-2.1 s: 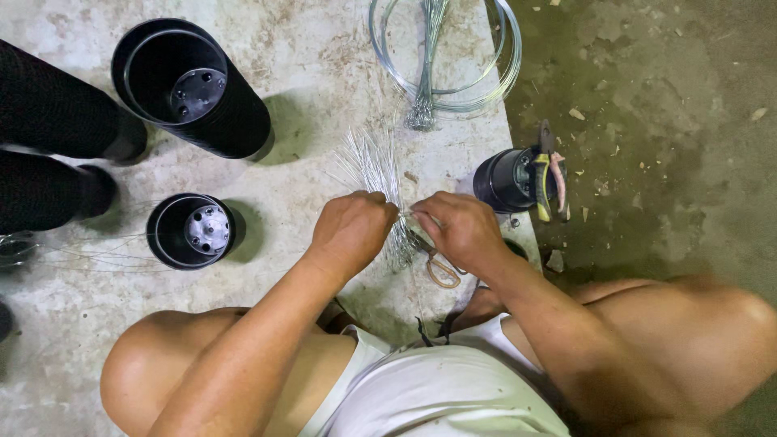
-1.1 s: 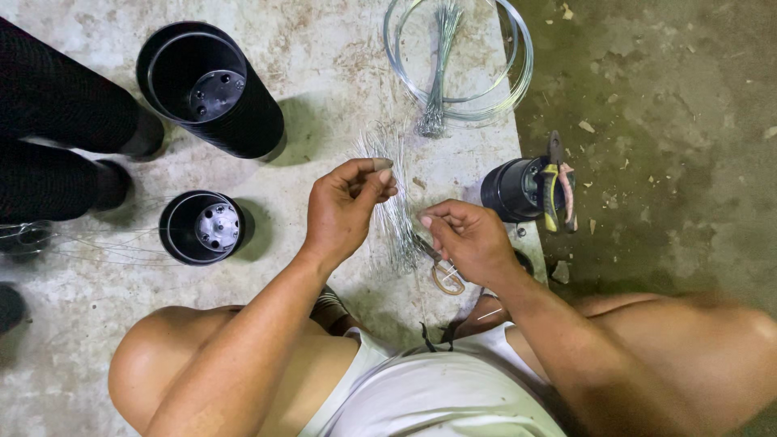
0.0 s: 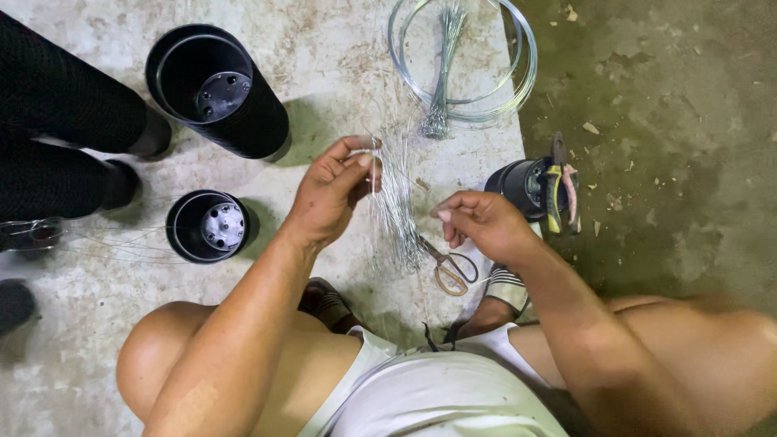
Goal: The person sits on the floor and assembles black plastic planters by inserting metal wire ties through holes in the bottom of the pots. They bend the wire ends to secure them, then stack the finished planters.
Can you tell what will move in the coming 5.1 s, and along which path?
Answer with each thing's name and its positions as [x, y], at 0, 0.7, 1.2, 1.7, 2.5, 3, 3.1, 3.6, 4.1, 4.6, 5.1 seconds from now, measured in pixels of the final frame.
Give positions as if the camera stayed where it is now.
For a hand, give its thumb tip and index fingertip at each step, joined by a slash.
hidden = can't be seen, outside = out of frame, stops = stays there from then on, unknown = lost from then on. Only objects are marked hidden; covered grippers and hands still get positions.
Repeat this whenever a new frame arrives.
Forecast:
black plastic pot: [203, 79] [192, 81] [200, 88] [202, 92] [433, 235] [466, 254] [470, 252] [479, 253] [452, 239] [434, 214] [431, 213]
thin wire hanger with hook: [403, 194] [389, 219] [408, 215] hidden hidden [505, 113] [509, 104] [470, 91] [465, 85] [414, 87] [390, 89]
left hand: [367, 158]/[377, 146] [255, 119]/[234, 94] [247, 121]/[241, 122] [245, 123]/[241, 126] [430, 215]/[420, 218] [435, 237]/[437, 238] [429, 235]/[433, 234] [430, 239]/[437, 238] [431, 230]/[438, 216] [424, 211]/[426, 199] [427, 215]/[430, 204]
right hand: [444, 216]/[438, 221] [456, 242]/[449, 236] [459, 230]/[452, 224] [454, 222]/[447, 221] [493, 179]/[488, 177] [491, 171]/[490, 177] [502, 168]/[498, 176] [507, 165]/[501, 176] [507, 162]/[500, 166] [473, 201]/[466, 202] [467, 200]/[460, 200]

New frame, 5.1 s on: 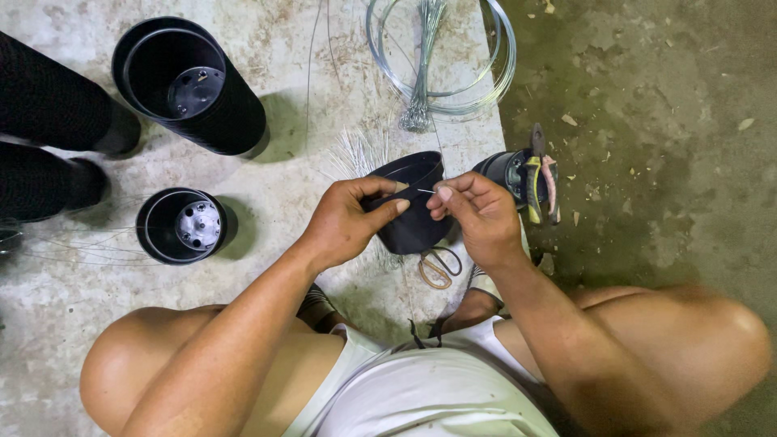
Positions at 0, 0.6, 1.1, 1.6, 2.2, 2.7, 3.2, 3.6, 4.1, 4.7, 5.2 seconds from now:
black plastic pot: [407, 204] [386, 186] [385, 185] [408, 209] [391, 201] [390, 195] [406, 241] [399, 223] [394, 216] [399, 207] [404, 245]
thin wire hanger with hook: [364, 79] [320, 108] [327, 115] [322, 255] [316, 202] [344, 119] [332, 152] [341, 134] [339, 115] [344, 115] [356, 111]
left hand: [405, 206]/[408, 195] [404, 208]/[404, 195] [409, 212]/[407, 194] [425, 214]/[420, 199] [424, 218]/[417, 204] [419, 211]/[414, 196] [414, 206]/[412, 203] [419, 216]/[419, 211] [417, 219]/[411, 216] [412, 220]/[409, 212] [418, 227]/[416, 212]
right hand: [444, 191]/[438, 191] [439, 194]/[435, 192] [445, 189]/[442, 181] [444, 189]/[439, 176] [435, 193]/[431, 180] [432, 199]/[431, 198] [418, 220]/[419, 216] [423, 233]/[429, 222] [421, 231]/[424, 223] [420, 229]/[423, 218] [422, 222]/[419, 218]

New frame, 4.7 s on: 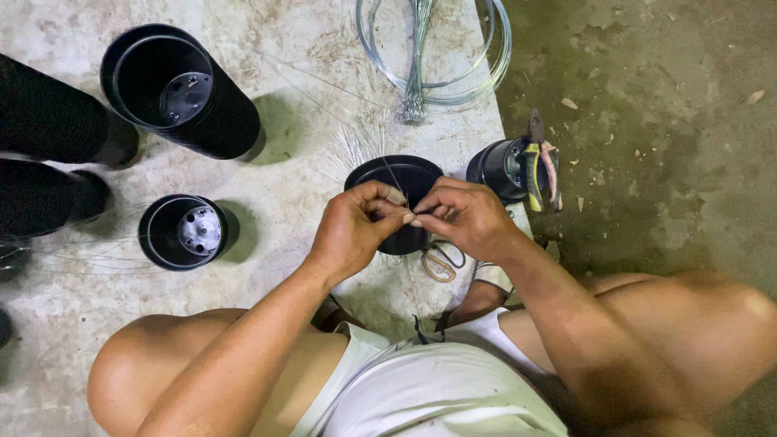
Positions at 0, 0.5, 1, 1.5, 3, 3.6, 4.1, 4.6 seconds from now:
black plastic pot: [395, 203] [401, 241] [395, 237] [397, 242] [383, 251] [406, 251] [411, 230] [393, 213]
thin wire hanger with hook: [334, 112] [347, 108] [335, 133] [351, 142] [352, 114] [391, 119] [385, 111] [369, 107]
left hand: [408, 216]/[405, 207] [414, 222]/[412, 207] [401, 201]/[402, 207] [410, 207]/[403, 208] [356, 171]/[353, 156] [349, 158]/[357, 171] [379, 184]/[382, 193] [389, 179]/[391, 186]
right hand: [417, 224]/[420, 213] [419, 217]/[416, 213] [417, 225]/[414, 221] [409, 220]/[420, 216] [434, 235]/[432, 235] [464, 212]/[453, 216] [457, 178]/[445, 180] [408, 229]/[415, 224]

